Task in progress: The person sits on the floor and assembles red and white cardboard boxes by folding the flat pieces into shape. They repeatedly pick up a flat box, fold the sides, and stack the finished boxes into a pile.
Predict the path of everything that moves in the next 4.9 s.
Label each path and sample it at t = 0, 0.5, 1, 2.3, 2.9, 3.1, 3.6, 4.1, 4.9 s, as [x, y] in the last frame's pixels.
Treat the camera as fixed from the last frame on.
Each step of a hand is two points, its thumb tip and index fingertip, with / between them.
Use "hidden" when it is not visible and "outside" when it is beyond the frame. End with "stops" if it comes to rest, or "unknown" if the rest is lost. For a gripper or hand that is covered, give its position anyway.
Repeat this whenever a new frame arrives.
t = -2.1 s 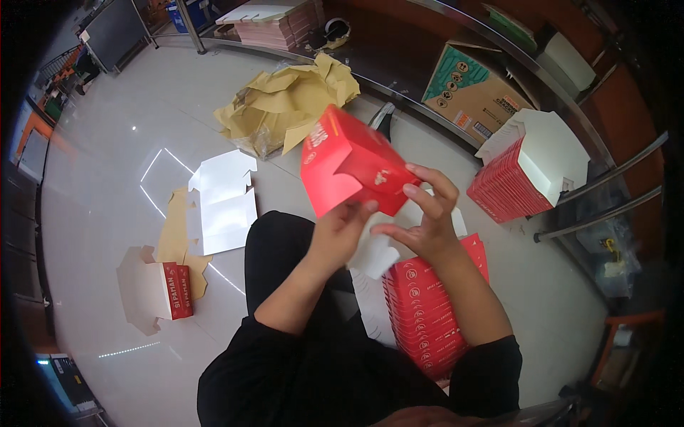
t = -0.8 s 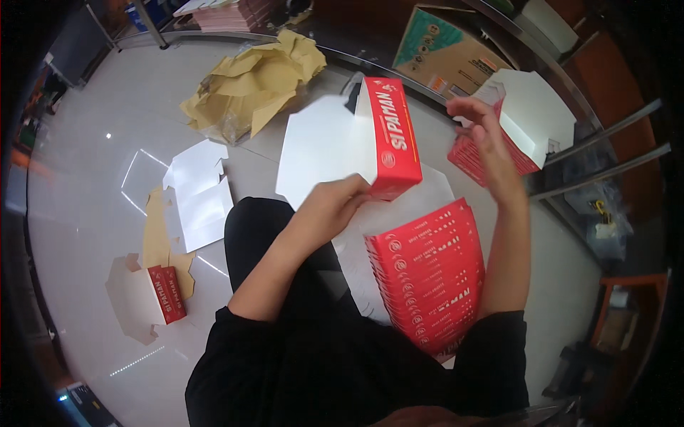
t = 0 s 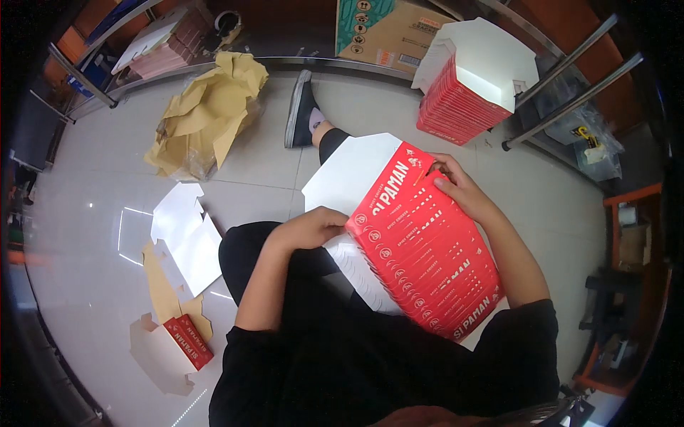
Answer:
red and white cardboard box: [372, 187] [375, 183] [369, 195] [360, 198] [355, 197] [356, 194] [369, 194] [365, 193] [382, 174]
stack of nested red and white boxes: [427, 262] [431, 250] [430, 250] [421, 253] [415, 256] [414, 254] [421, 250] [421, 256] [402, 258]
left hand: [340, 234]/[358, 226] [410, 161]/[421, 150] [406, 174]/[415, 168] [394, 178]/[396, 178] [394, 182]/[393, 178] [398, 181]/[399, 175] [377, 155]/[381, 144] [331, 241]/[348, 240] [271, 190]/[268, 185]
right hand: [434, 178]/[429, 163] [436, 172]/[434, 167] [430, 177]/[431, 174] [422, 165]/[420, 182] [415, 159]/[410, 182] [417, 159]/[410, 181] [424, 159]/[414, 169] [415, 166]/[418, 181] [526, 419]/outside

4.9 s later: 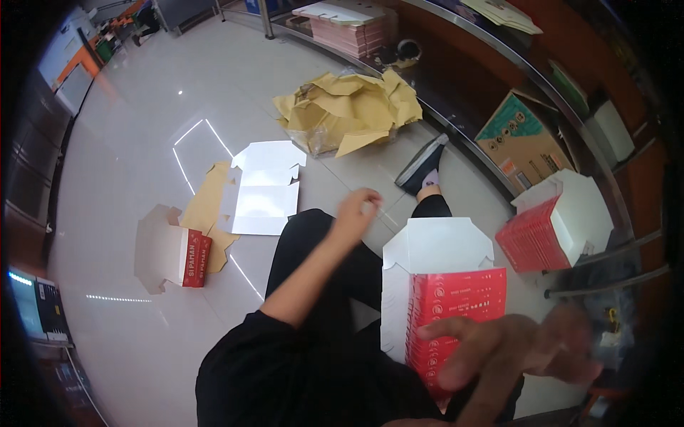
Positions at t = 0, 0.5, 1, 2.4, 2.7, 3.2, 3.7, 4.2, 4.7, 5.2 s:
red and white cardboard box: [263, 188] [262, 185] [244, 165] [394, 170] [399, 175] [391, 166] [397, 171] [439, 196] [433, 201] [420, 212]
left hand: [373, 205]/[371, 200] [288, 194]/[284, 196] [236, 164]/[242, 169] [387, 187]/[387, 168] [384, 187]/[383, 168] [361, 172]/[375, 156] [372, 177]/[376, 161] [415, 209]/[410, 182] [408, 210]/[407, 181] [408, 211]/[397, 173]
right hand: outside/[571, 368] [521, 230]/[474, 184] [425, 189]/[410, 186] [407, 219]/[408, 200] [403, 214]/[404, 195] [391, 209]/[398, 182] [396, 206]/[410, 180] [449, 176]/[449, 165] [434, 182]/[435, 174] [409, 212]/[406, 201]

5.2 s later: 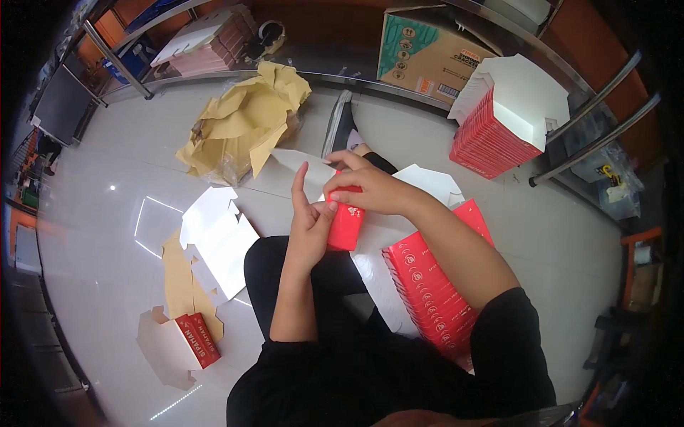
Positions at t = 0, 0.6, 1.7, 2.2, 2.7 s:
red and white cardboard box: [340, 203] [324, 179] [297, 155] [280, 171] [302, 147]
left hand: [334, 201]/[305, 167] [278, 221]/[255, 177] [275, 193]/[258, 168] [224, 197]/[199, 210] [275, 190]/[272, 170]
right hand: [338, 199]/[330, 189] [384, 130]/[370, 135] [331, 184]/[331, 136] [337, 188]/[321, 174] [321, 212]/[298, 193]

